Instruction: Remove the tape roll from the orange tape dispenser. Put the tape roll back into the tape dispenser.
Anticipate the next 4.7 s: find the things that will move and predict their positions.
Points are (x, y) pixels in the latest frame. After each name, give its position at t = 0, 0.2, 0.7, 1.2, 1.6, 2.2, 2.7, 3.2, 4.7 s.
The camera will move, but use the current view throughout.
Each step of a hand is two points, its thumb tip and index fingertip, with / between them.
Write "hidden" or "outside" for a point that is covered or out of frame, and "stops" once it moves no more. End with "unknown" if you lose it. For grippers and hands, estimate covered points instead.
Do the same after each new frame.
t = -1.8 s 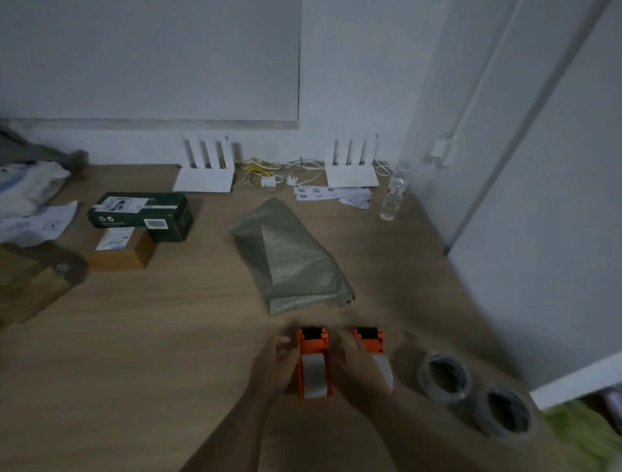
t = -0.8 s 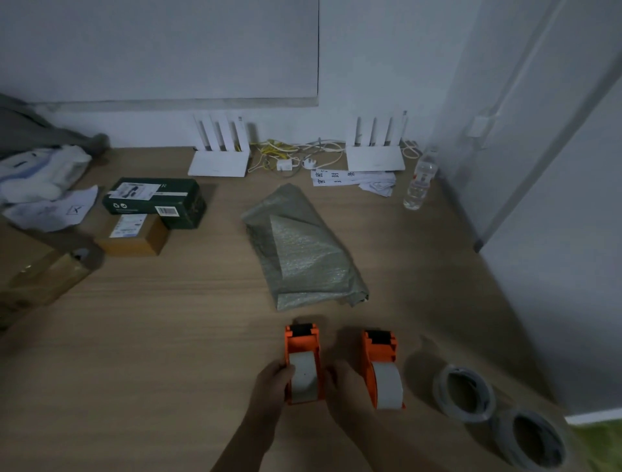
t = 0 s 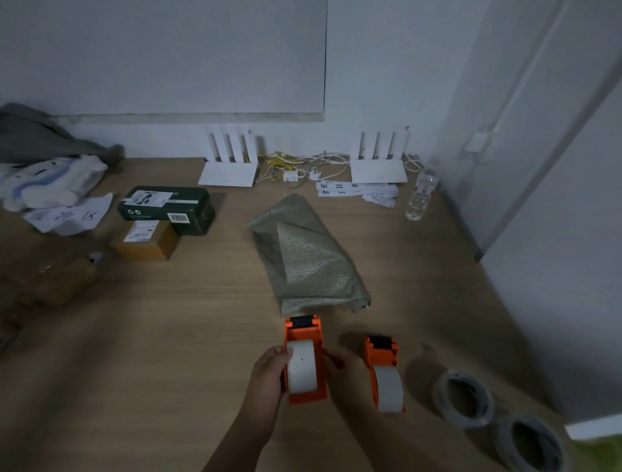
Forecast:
orange tape dispenser: (304, 350) (305, 350) (314, 351) (316, 351) (318, 351) (313, 351) (311, 375) (314, 368) (314, 368)
orange tape dispenser: (383, 367) (383, 367) (383, 367) (383, 367) (383, 367) (383, 367) (383, 367) (383, 367) (374, 357)
thin whitish tape roll: (301, 366) (303, 365) (384, 306) (438, 318) stops
thin whitish tape roll: (388, 388) (388, 388) (388, 388) (388, 388) (388, 388) (388, 388) (388, 388) (388, 388) (379, 356)
left hand: (291, 351)/(301, 352) (295, 352)/(306, 351) (302, 346)/(309, 349) (305, 346)/(311, 350) (304, 346)/(311, 350) (301, 349)/(307, 354) (304, 385)/(308, 385) (299, 375)/(300, 360) (379, 347)/(393, 346)
right hand: (322, 354)/(313, 360) (309, 346)/(305, 357) (392, 304)/(390, 305) (437, 328)/(429, 325) (428, 329)/(430, 332) (336, 386)/(327, 387) (332, 405)/(330, 405) (337, 370)/(333, 379) (399, 392)/(391, 394)

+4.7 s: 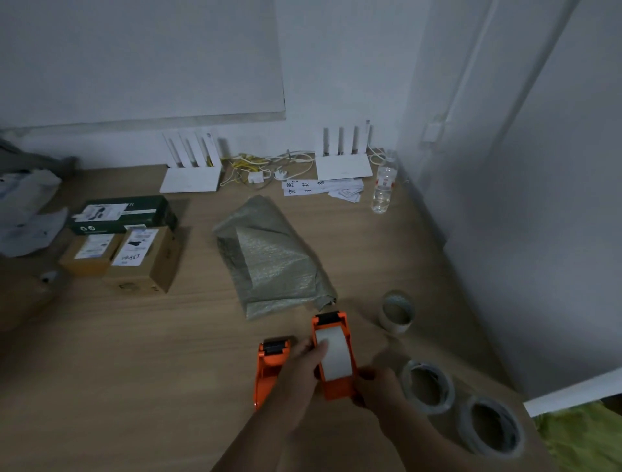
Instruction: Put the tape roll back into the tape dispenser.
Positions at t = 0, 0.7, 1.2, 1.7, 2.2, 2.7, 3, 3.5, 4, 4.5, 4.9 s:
orange tape dispenser: (333, 354) (332, 352) (340, 348) (340, 350) (337, 345) (335, 344) (338, 341) (330, 347) (335, 362) stops
thin whitish tape roll: (334, 353) (333, 348) (360, 339) (450, 313) (448, 317) stops
left hand: (330, 344)/(342, 342) (332, 339)/(340, 335) (340, 328)/(349, 327) (337, 334)/(343, 333) (332, 332)/(340, 328) (329, 330)/(339, 326) (330, 327)/(340, 326) (329, 346)/(337, 337) (334, 373)/(337, 362) (337, 383)/(337, 374) (329, 355)/(317, 345)
right hand: (357, 387)/(348, 389) (342, 328)/(337, 334) (365, 328)/(361, 332) (449, 318)/(448, 320) (450, 328)/(445, 319) (436, 322)/(438, 317) (371, 332)/(376, 343) (350, 372)/(347, 373) (353, 390)/(352, 396) (352, 386)/(354, 393) (363, 358)/(366, 370)

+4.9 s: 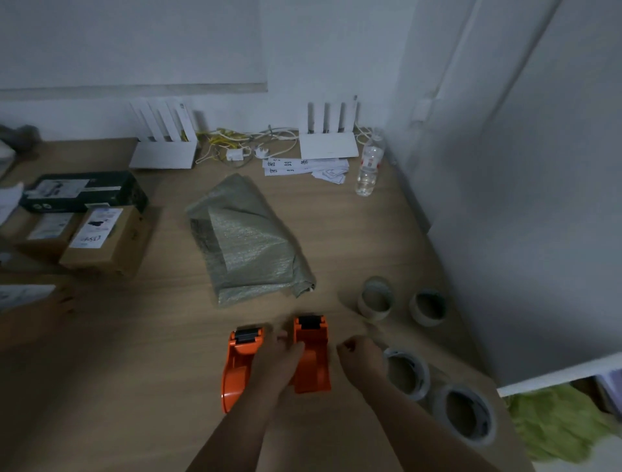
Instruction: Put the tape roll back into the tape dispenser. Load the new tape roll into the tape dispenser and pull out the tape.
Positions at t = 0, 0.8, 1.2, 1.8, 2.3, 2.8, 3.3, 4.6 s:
orange tape dispenser: (240, 366) (240, 366) (240, 366) (240, 366) (240, 366) (234, 371) (232, 365) (224, 334)
full clear tape roll: (406, 374) (408, 370) (410, 372) (354, 325) (265, 325) (253, 346) (242, 359) (217, 357)
left hand: (303, 345)/(292, 333) (313, 333)/(321, 323) (304, 339)/(313, 330) (269, 330)/(275, 323) (203, 364)/(206, 365) (229, 377)/(235, 384) (216, 362)/(235, 369) (213, 346)/(231, 348)
right hand: (339, 347)/(342, 359) (379, 358)/(386, 364) (380, 357)/(387, 367) (350, 334)/(360, 345) (278, 325)/(269, 326) (265, 345)/(257, 347) (255, 359)/(246, 363) (232, 352)/(226, 343)

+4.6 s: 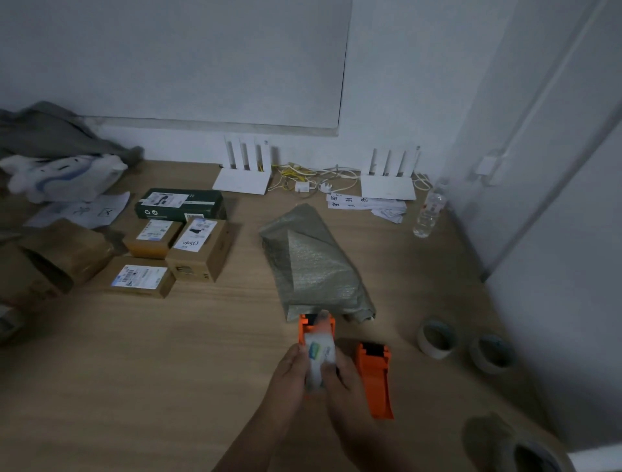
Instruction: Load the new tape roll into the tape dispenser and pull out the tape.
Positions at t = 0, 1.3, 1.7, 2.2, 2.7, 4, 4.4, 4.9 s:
orange tape dispenser: (316, 343) (320, 362) (323, 359) (320, 359) (327, 354) (320, 339) (317, 338) (316, 333)
left hand: (304, 352)/(320, 357) (336, 384)/(318, 370) (338, 383)/(323, 374) (342, 376)/(319, 369) (340, 375)/(327, 374) (336, 375)/(328, 371) (333, 375)/(325, 373) (322, 360)/(323, 360)
right hand: (325, 360)/(315, 352) (316, 308)/(312, 310) (324, 294)/(320, 292) (331, 287)/(326, 287) (330, 269)/(330, 270) (327, 264)/(333, 267) (319, 286)/(325, 286) (337, 301)/(323, 316)

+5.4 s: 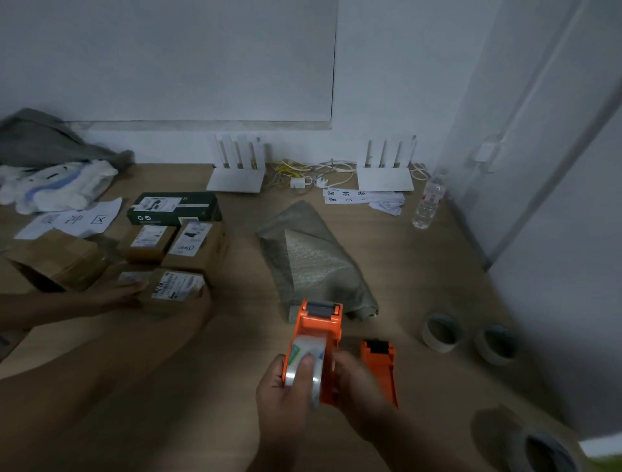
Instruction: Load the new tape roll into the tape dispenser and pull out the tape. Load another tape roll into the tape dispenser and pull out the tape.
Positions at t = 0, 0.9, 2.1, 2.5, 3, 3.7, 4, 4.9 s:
orange tape dispenser: (315, 344) (315, 371) (321, 379) (304, 371) stops
full clear tape roll: (305, 366) (309, 390) (310, 404) (301, 393) stops
full clear tape roll: (544, 453) (544, 453) (544, 453) (544, 453) (544, 453) (551, 461) (558, 459) (450, 373)
left hand: (313, 359)/(315, 360) (301, 391)/(295, 385) (315, 363)/(315, 352) (407, 368)/(407, 354) (489, 396)/(491, 379) (454, 414)/(460, 399) (443, 407)/(450, 396) (374, 387)/(367, 376)
right hand: (325, 349)/(308, 352) (318, 386)/(327, 371) (333, 355)/(335, 363) (428, 375)/(433, 360) (539, 426)/(542, 426) (518, 441)/(525, 440) (516, 440)/(533, 450) (449, 384)/(446, 384)

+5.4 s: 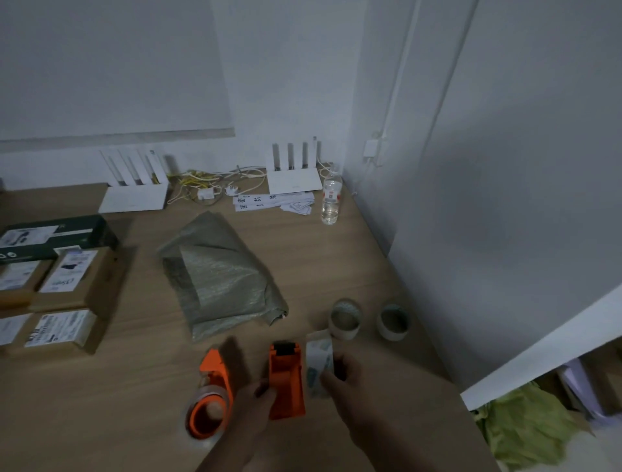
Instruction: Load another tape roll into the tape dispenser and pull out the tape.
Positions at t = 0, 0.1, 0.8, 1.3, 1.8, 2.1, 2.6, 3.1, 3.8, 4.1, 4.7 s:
orange tape dispenser: (286, 380) (288, 379) (266, 361) (259, 353) (258, 356) (262, 364) (264, 368) (261, 379) (253, 378) (256, 362) (247, 329)
full clear tape roll: (319, 367) (317, 366) (286, 368) (261, 371) (258, 370) (260, 378) (265, 379) (248, 382) (244, 384) (249, 378) (242, 363)
left hand: (277, 389)/(286, 391) (278, 386)/(287, 388) (258, 371)/(267, 369) (247, 369)/(255, 376) (265, 372)/(255, 363) (264, 378)/(261, 369) (280, 416)/(244, 364) (261, 380)/(249, 371) (265, 381)/(247, 365) (269, 379)/(256, 375) (254, 358)/(245, 380)
right hand: (321, 375)/(319, 370) (320, 376)/(316, 371) (288, 384)/(284, 373) (269, 386)/(253, 363) (277, 354)/(273, 373) (253, 345)/(257, 339) (248, 347)/(249, 338) (243, 323)/(242, 323) (254, 300)/(252, 299) (259, 282)/(258, 281) (259, 247)/(252, 248)

